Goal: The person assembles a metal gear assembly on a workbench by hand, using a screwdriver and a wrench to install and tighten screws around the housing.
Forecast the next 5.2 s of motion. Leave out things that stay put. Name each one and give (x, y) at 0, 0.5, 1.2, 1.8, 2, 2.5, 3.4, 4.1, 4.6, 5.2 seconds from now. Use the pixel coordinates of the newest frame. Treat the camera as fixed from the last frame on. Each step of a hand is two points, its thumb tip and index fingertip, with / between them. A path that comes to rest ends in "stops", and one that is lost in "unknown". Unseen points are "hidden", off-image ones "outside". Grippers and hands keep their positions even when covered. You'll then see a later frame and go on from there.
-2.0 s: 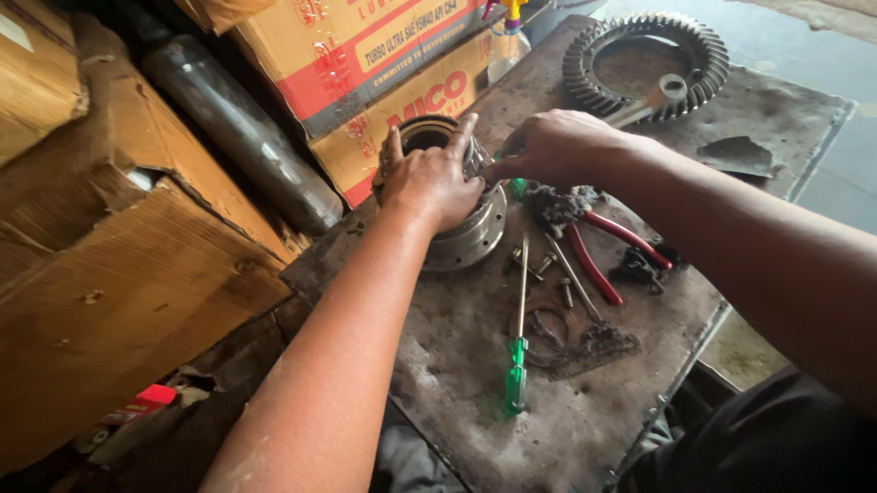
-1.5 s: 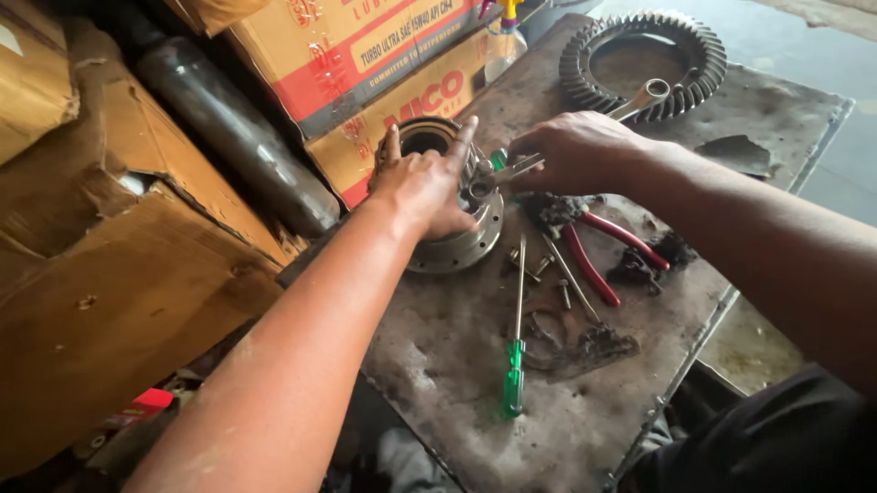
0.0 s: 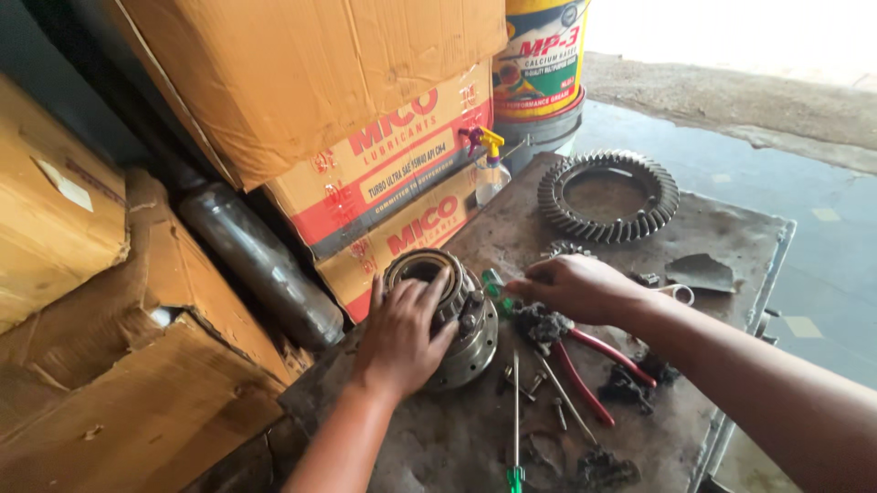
silver double-ended ring wrench: (589, 290) (563, 278) (569, 351) (543, 243) (555, 257) (559, 298) (561, 287) (560, 276) (539, 347) (563, 263)
left hand: (460, 327)/(446, 262) (463, 317)/(430, 264) (456, 319)/(433, 264) (464, 319)/(435, 260) (468, 323)/(434, 257) (469, 315)/(435, 249) stops
right hand: (511, 290)/(531, 297) (484, 286)/(511, 290) (496, 289)/(495, 305) (474, 277)/(498, 265) (481, 278)/(506, 270) (491, 276)/(505, 295) (494, 272)/(509, 281) (495, 273)/(513, 282) (487, 280)/(488, 295) (477, 273)/(495, 271)

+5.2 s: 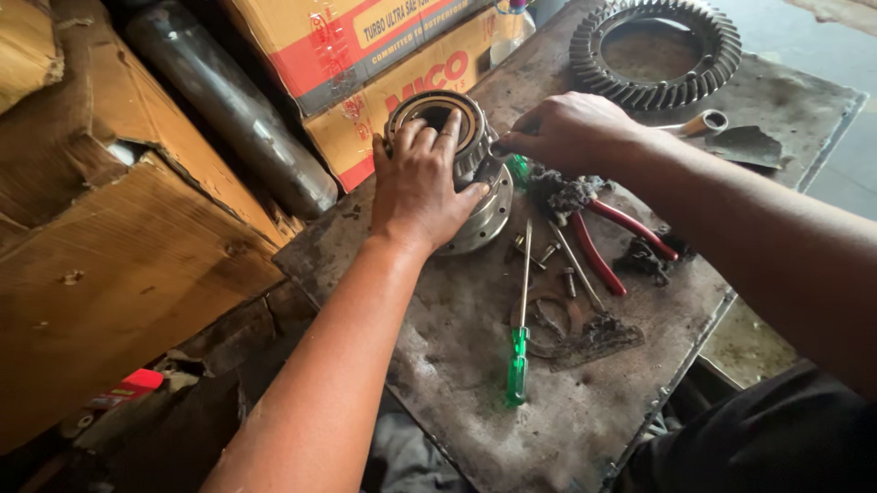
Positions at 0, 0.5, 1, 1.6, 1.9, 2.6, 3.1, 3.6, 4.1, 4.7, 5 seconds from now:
silver double-ended ring wrench: (606, 137) (571, 228) (612, 142) (600, 125) (588, 217) (580, 231) (613, 133) (599, 183) (604, 167) (603, 132) (611, 133)
right hand: (500, 146)/(520, 148) (504, 155)/(501, 151) (503, 151)/(521, 144) (494, 147)/(521, 145) (502, 146)/(511, 178) (516, 149)/(515, 183) (502, 146)/(524, 146) (503, 140)/(525, 166) (503, 147)/(518, 169) (501, 142)/(521, 141) (498, 141)/(525, 141)

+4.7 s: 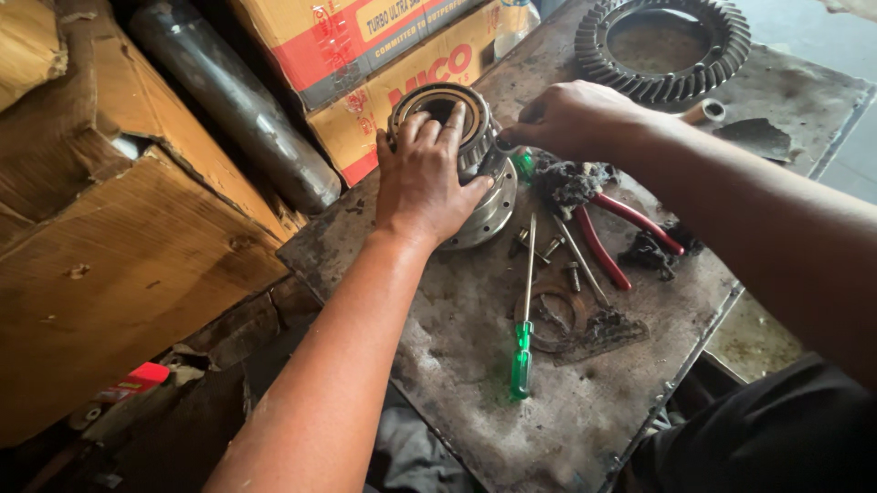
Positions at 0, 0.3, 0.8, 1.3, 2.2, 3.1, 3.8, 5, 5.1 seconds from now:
silver double-ended ring wrench: (606, 129) (614, 130) (610, 132) (568, 235) (604, 166) (607, 132) (585, 225) (619, 136) (617, 139)
right hand: (503, 139)/(523, 138) (500, 137)/(527, 138) (502, 143)/(525, 141) (518, 151)/(508, 177) (517, 139)/(529, 159) (503, 137)/(526, 147) (500, 166)/(485, 184) (496, 141)/(529, 162) (495, 141)/(527, 161)

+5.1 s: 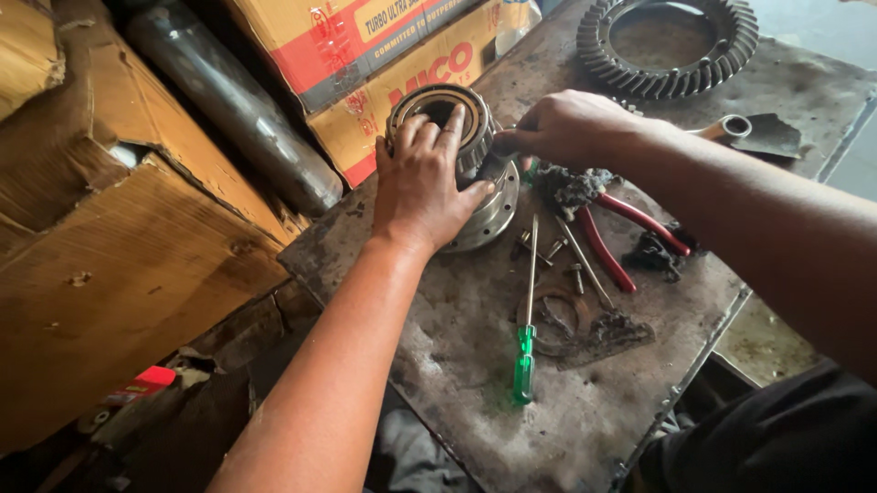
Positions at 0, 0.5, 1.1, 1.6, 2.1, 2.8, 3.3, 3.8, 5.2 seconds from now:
silver double-ended ring wrench: (617, 137) (578, 226) (579, 226) (618, 160) (604, 128) (578, 221) (601, 127) (581, 214) (602, 172)
right hand: (493, 142)/(526, 161) (504, 148)/(507, 179) (513, 150)/(510, 180) (518, 138)/(535, 156) (501, 138)/(526, 147) (506, 148)/(514, 184) (499, 138)/(522, 136) (510, 139)/(507, 169) (519, 136)/(526, 149)

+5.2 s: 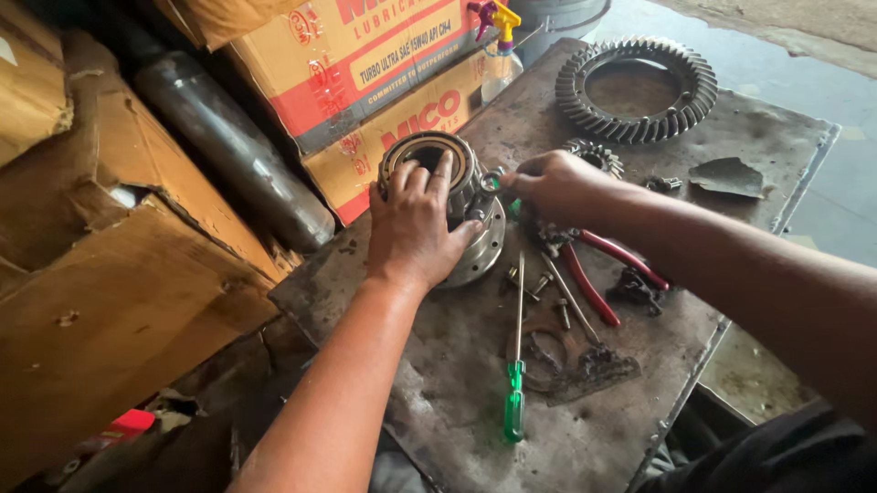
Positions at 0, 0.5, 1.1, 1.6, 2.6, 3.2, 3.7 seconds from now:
silver double-ended ring wrench: (586, 214) (578, 167) (590, 195) (574, 267) (591, 179) (583, 219) (587, 166)
right hand: (508, 181)/(515, 192) (489, 174)/(503, 179) (495, 201)/(514, 207) (490, 206)/(499, 227) (483, 183)/(505, 188) (488, 197)/(499, 181) (490, 197)/(486, 177)

